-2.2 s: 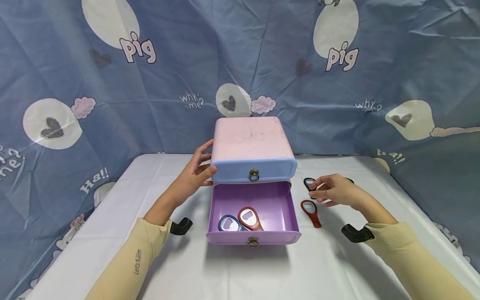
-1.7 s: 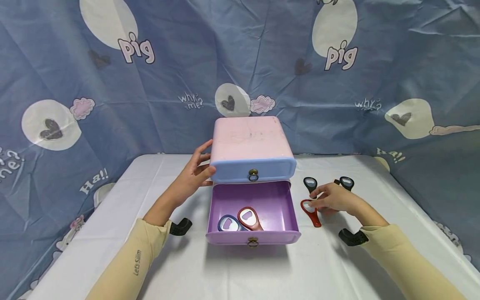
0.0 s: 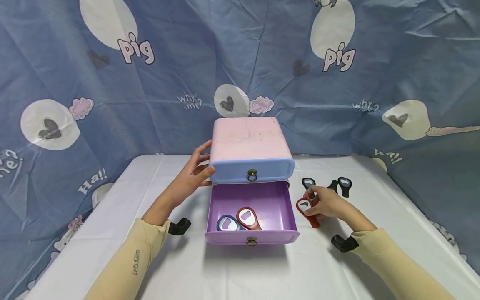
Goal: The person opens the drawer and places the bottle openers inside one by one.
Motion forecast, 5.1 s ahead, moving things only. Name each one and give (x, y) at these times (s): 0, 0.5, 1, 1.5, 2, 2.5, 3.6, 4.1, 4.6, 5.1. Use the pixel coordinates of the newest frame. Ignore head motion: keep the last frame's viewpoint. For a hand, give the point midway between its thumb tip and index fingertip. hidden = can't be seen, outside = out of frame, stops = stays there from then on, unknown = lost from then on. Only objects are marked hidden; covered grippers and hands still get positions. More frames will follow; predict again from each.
red bottle opener: (307, 211) (307, 206) (312, 196) (317, 186) (311, 185) (304, 188) (286, 199) (276, 208) (271, 211) (268, 212)
right hand: (300, 207) (301, 201) (306, 189) (309, 179) (304, 178) (297, 180) (277, 192) (266, 200) (262, 206) (261, 207)

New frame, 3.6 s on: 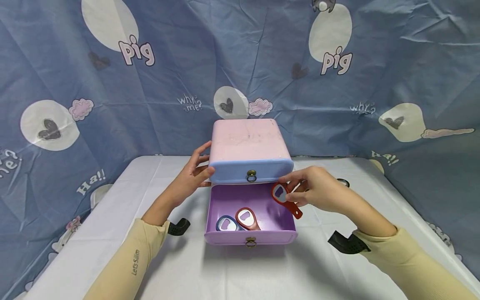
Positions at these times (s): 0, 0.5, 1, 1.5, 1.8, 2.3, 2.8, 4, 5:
red bottle opener: (285, 199) (275, 208) (271, 211) (268, 212) (266, 216) (266, 212) stops
right hand: (276, 192) (265, 200) (262, 206) (260, 208) (260, 206) (258, 207) (252, 234) (247, 263) (248, 248)

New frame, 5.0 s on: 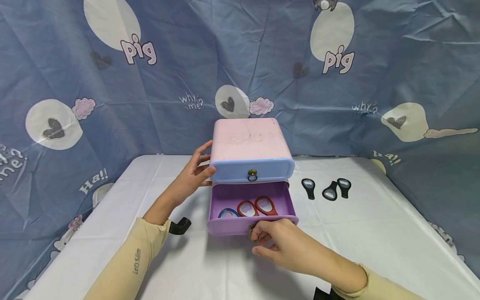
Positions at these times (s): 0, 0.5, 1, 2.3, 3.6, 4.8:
purple middle drawer: (252, 212) (253, 205) (250, 200) (251, 191) stops
left hand: (209, 153) (209, 152) (209, 153) (209, 153) (213, 163) (213, 162)
right hand: (248, 247) (248, 231) (247, 215) (250, 220) (246, 224) (246, 229)

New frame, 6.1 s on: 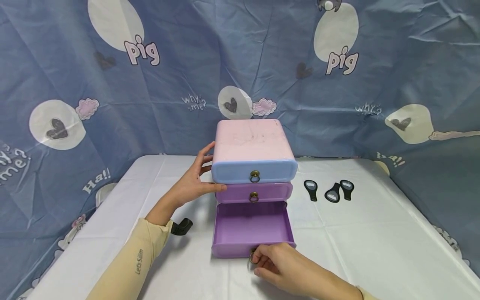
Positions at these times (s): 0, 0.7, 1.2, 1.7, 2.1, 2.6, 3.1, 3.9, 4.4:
right hand: (249, 269) (252, 274) (288, 210) (305, 178) (306, 176) (306, 178) (306, 183) (302, 185) (300, 185)

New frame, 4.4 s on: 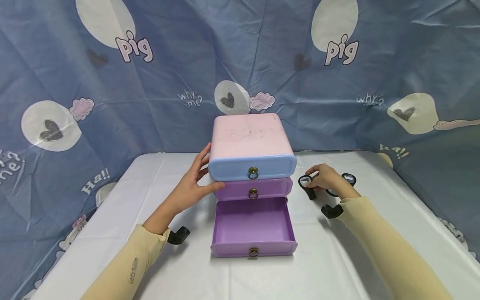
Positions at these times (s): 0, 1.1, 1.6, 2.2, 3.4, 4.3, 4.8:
black bottle opener: (307, 186) (310, 189) (301, 202) (269, 213) (234, 226) (229, 231) (232, 233)
right hand: (301, 180) (304, 180) (293, 192) (262, 205) (224, 222) (225, 224) (230, 223)

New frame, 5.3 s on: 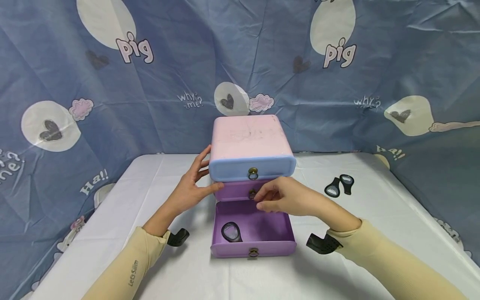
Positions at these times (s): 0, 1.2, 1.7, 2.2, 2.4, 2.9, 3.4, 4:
right hand: (253, 207) (322, 158) (342, 165) unknown

